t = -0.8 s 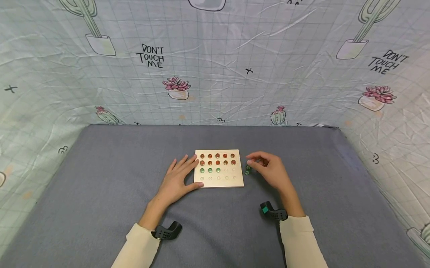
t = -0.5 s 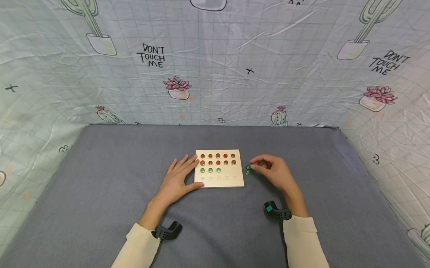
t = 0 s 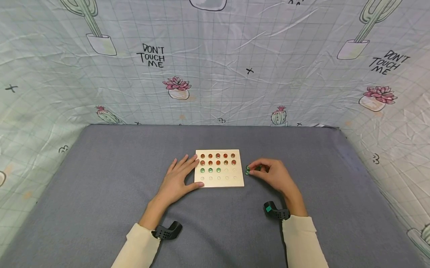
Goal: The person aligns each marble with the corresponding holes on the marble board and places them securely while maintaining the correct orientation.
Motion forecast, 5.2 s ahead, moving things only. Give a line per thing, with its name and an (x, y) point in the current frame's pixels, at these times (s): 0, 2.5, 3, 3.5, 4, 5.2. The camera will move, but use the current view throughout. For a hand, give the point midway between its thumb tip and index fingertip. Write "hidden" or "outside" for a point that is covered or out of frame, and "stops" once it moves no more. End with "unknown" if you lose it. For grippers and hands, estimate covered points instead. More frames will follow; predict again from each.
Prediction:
green glass marble: (247, 173) (245, 165) (236, 165) (227, 168) stops
right hand: (248, 171) (244, 167) (234, 167) (225, 169) stops

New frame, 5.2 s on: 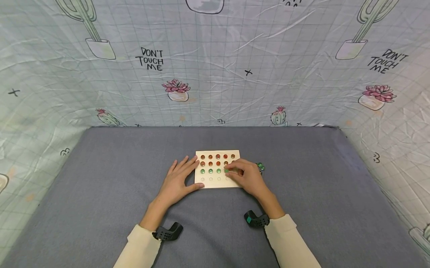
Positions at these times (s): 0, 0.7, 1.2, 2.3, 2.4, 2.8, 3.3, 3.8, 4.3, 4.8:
right hand: (224, 172) (227, 169) (240, 165) (263, 170) (262, 172) stops

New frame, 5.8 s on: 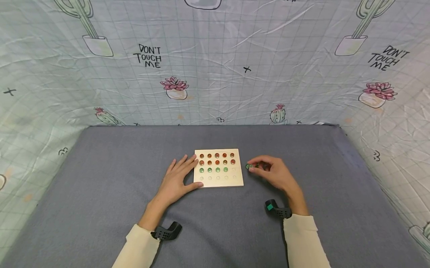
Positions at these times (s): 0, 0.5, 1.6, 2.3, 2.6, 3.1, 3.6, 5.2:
green glass marble: (250, 166) (243, 167) (236, 167) stops
right hand: (248, 167) (242, 168) (232, 169) (230, 171) (230, 171) (231, 171) (233, 169) (263, 166)

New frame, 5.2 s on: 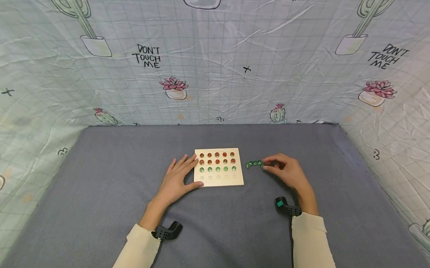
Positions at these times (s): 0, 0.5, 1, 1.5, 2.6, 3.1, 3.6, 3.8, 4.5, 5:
green glass marble: (262, 166) (262, 166) (263, 168) (263, 168) (262, 168) (262, 167) (259, 165) (255, 164) (242, 162) (230, 163)
right hand: (263, 165) (262, 167) (261, 169) (261, 170) (260, 170) (260, 170) (258, 167) (253, 166) (240, 163) (227, 166)

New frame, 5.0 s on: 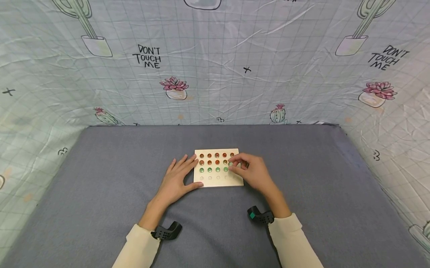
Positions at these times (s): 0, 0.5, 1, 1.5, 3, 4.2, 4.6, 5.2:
green glass marble: (230, 164) (217, 169) (212, 171) (207, 173) (203, 177) stops
right hand: (227, 166) (214, 171) (208, 173) (203, 174) (199, 178) (199, 177) (206, 172) (232, 160)

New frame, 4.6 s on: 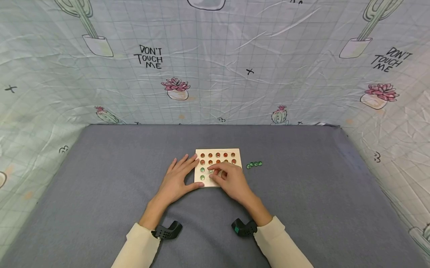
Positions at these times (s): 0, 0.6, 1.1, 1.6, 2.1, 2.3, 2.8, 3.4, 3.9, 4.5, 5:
right hand: (208, 173) (233, 161) (248, 161) (249, 167) (246, 168) (246, 168) (248, 170) (248, 173) (248, 174) (248, 174) (247, 170)

